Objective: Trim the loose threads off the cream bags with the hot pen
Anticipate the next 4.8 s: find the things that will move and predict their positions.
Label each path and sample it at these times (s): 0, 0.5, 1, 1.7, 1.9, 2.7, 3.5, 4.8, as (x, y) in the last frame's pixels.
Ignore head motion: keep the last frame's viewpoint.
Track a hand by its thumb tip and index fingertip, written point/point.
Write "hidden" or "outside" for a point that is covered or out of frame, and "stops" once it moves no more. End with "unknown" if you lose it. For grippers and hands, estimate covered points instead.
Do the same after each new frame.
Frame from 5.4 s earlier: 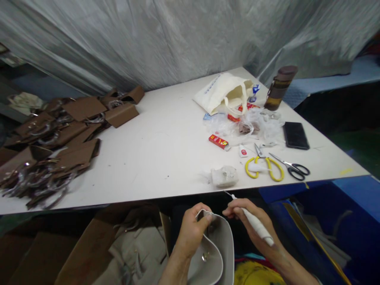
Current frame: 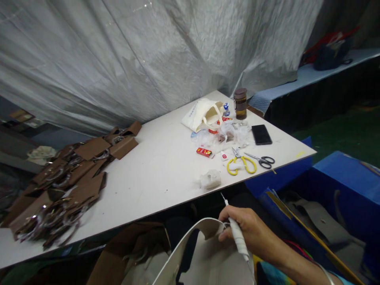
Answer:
white hot pen: (237, 236) (231, 241) (229, 214) (228, 191) (225, 183) (220, 178) (220, 183) (220, 176)
cream bag: (205, 257) (197, 258) (200, 227) (203, 221) (203, 220) (206, 218) (212, 222) (200, 225)
right hand: (219, 239)/(221, 231) (207, 250)/(211, 250) unknown

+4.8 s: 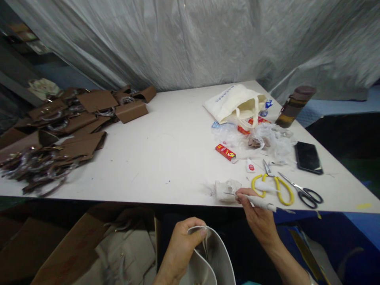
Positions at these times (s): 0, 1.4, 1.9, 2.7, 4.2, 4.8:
white hot pen: (258, 202) (244, 217) (236, 207) (286, 273) (201, 266) (203, 268)
cream bag: (211, 258) (214, 269) (215, 270) outside outside outside
left hand: (209, 231)/(207, 232) (212, 237)/(211, 236) (214, 238)/(211, 238) (209, 242)/(206, 243) unknown
right hand: (240, 195)/(237, 197) (224, 219)/(225, 230) (221, 211)/(221, 222) (255, 245)/(240, 234) (201, 253)/(198, 255) (204, 254)/(197, 255)

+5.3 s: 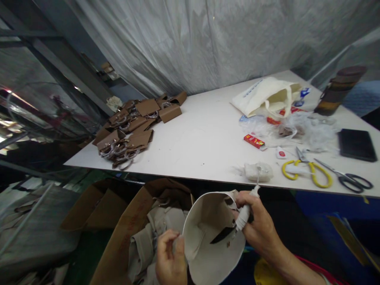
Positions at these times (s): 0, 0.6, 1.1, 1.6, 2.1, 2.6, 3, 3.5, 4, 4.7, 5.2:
white hot pen: (245, 214) (238, 212) (240, 204) (318, 191) (295, 185) (283, 179) (279, 179) (289, 171) (285, 176) (293, 183) (284, 174)
cream bag: (214, 237) (210, 237) (217, 232) (171, 221) (242, 216) (250, 206) (251, 204) (260, 210) (265, 215) (262, 213) (253, 207)
left hand: (182, 234)/(178, 236) (220, 213)/(234, 201) (232, 202)/(235, 199) (170, 184)/(164, 187) (243, 197)/(240, 199) (244, 189)/(243, 192) (246, 186)/(246, 190) (254, 193)/(255, 196) (259, 198)/(260, 200) (254, 195)/(254, 198) (247, 186)/(242, 190)
right hand: (234, 211)/(237, 205) (233, 208)/(227, 202) (230, 198)/(228, 194) (297, 178)/(279, 167) (274, 176)/(269, 174) (265, 172)/(264, 172) (263, 172)/(261, 172) (273, 170)/(267, 179) (270, 174)/(268, 189) (273, 178)/(268, 192) (266, 168)/(262, 170)

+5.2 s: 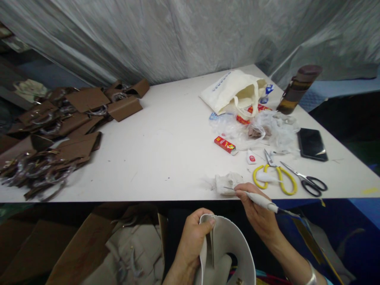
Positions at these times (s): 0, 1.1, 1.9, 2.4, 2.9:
white hot pen: (259, 200) (252, 199) (258, 229) (285, 258) (249, 259)
cream bag: (227, 252) (228, 256) (230, 258) (232, 268) outside
left hand: (218, 219)/(213, 220) (221, 221)/(217, 219) (219, 220)/(214, 220) (220, 226)/(215, 226) (222, 240)/(216, 221)
right hand: (239, 192)/(235, 194) (235, 198)/(233, 212) (232, 226)/(232, 234) (252, 232)/(238, 222) (225, 248)/(230, 245)

